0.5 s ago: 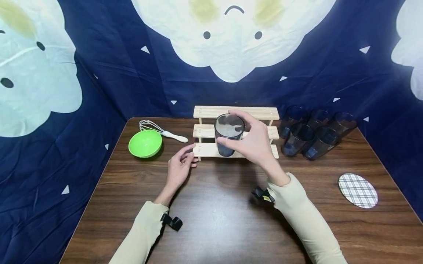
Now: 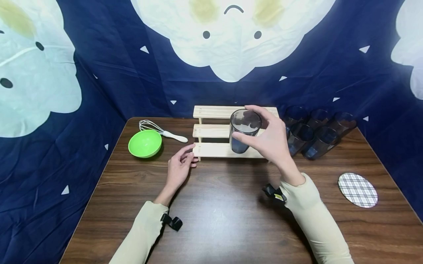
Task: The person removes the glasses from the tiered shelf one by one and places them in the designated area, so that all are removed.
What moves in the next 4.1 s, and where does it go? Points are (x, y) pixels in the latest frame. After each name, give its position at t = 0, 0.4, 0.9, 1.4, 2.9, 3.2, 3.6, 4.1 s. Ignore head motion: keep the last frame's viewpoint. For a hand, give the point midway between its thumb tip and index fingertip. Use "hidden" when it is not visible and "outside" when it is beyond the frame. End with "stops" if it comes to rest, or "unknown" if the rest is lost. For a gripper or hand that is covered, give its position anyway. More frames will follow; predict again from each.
dark translucent drinking glass: (243, 131) (256, 130) (270, 125) (296, 121) (363, 120) (372, 121) (376, 125) (373, 134)
right hand: (234, 121) (247, 119) (263, 113) (293, 108) (363, 107) (374, 107) (383, 112) (375, 122)

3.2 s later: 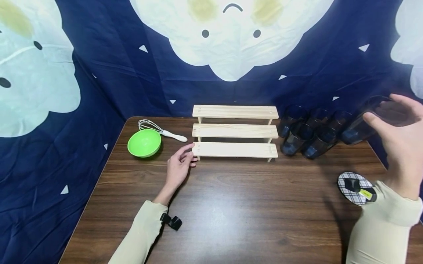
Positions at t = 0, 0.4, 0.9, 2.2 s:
dark translucent drinking glass: (371, 120) (376, 124) (373, 133) (350, 146)
right hand: (374, 106) (383, 111) (375, 122) (353, 137)

